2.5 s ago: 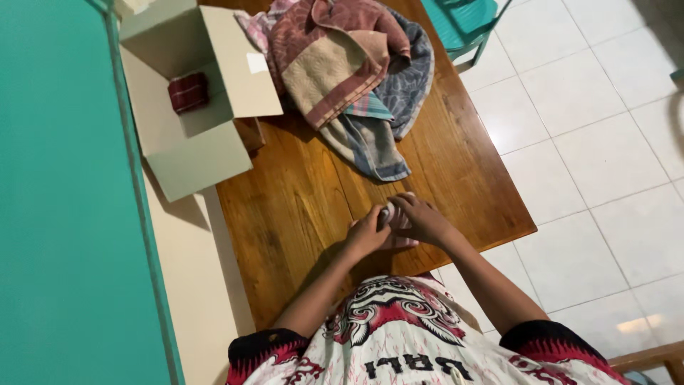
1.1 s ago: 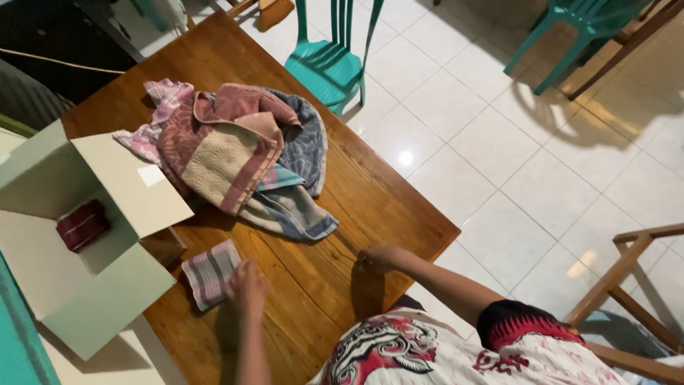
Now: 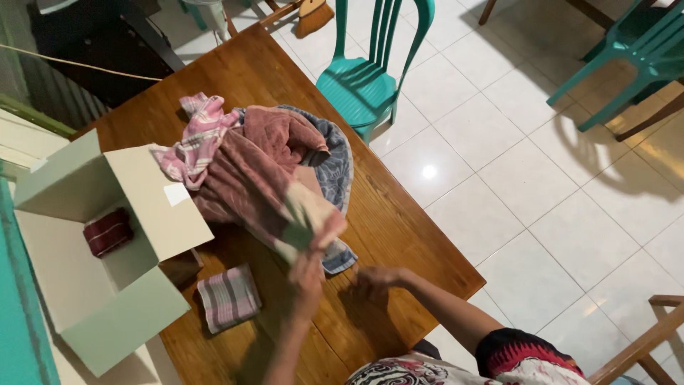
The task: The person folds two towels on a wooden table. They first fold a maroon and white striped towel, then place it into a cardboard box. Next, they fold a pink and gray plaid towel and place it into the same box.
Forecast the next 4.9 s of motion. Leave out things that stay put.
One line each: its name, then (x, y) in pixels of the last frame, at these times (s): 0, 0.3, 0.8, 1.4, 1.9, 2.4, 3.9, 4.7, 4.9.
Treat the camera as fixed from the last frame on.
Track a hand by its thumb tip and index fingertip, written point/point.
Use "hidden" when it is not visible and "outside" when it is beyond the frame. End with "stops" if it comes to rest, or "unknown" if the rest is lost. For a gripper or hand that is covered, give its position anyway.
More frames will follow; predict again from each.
dusty red and beige bath towel: (267, 176) (293, 217) (331, 234) (337, 242) (331, 240) (334, 255) (358, 300) (385, 285) (383, 267)
left hand: (315, 266)/(320, 252) (360, 332)/(382, 316) (314, 283)/(321, 280) (336, 275)/(339, 266) (382, 274)/(381, 269) (295, 264)/(286, 261) (318, 275)/(320, 266) (340, 278)/(333, 272) (336, 292)/(316, 265)
right hand: (358, 278)/(355, 288) (351, 256)/(339, 264) (391, 267)/(384, 256) (396, 269)/(400, 256) (386, 269)/(371, 235) (409, 228)/(402, 210) (390, 221)/(379, 216) (393, 291)/(379, 263) (389, 251)/(387, 235)

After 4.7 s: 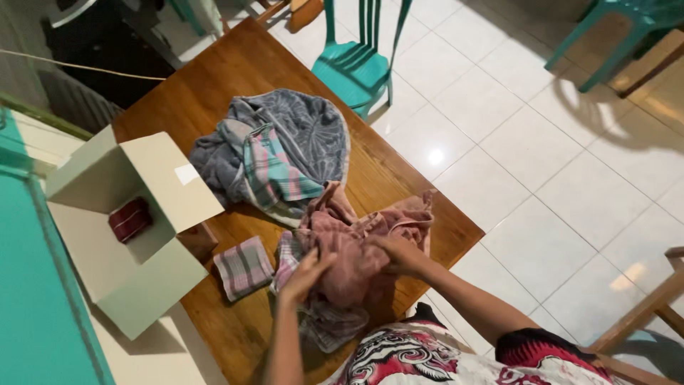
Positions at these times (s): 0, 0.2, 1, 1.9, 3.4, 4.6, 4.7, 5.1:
folded pink and gray plaid towel: (244, 268) (244, 268) (244, 268) (244, 268) (261, 257) (358, 275) (354, 276) (361, 277)
dusty red and beige bath towel: (358, 246) (356, 235) (318, 183) (307, 110) stops
pink and white plaid cloth: (315, 305) (315, 305) (315, 305) (307, 305) (263, 148) stops
left hand: (332, 261)/(326, 258) (328, 274)/(308, 250) (308, 242)/(297, 236) (347, 318)/(335, 294) (257, 269)/(258, 275) (338, 288)/(332, 281) (333, 286)/(327, 280) (344, 294)/(336, 286)
right hand: (383, 270)/(368, 244) (377, 233)/(375, 219) (392, 224)/(391, 222) (401, 264)/(400, 262) (392, 254)/(382, 247) (375, 270)/(377, 258) (371, 269)/(375, 260) (381, 265)/(385, 261)

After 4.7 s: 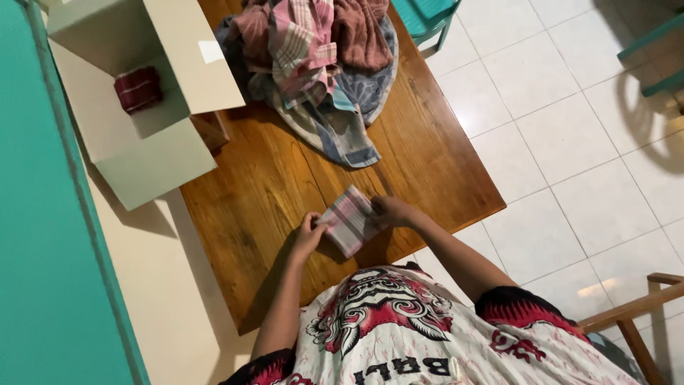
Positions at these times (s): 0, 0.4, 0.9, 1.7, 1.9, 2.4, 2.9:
folded pink and gray plaid towel: (352, 220) (358, 223) (363, 229) (328, 205) (318, 215) (267, 168) (193, 71)
left hand: (328, 223)/(323, 215) (336, 233)/(330, 224) (340, 236)/(334, 226) (308, 205)/(307, 192) (312, 219)/(304, 211) (242, 178)/(243, 166) (218, 138)/(199, 126)
right hand: (370, 218)/(376, 211) (381, 217)/(384, 214) (383, 223)/(389, 216) (345, 203)/(346, 191) (334, 196)/(333, 185) (284, 166)/(279, 149) (204, 66)/(199, 50)

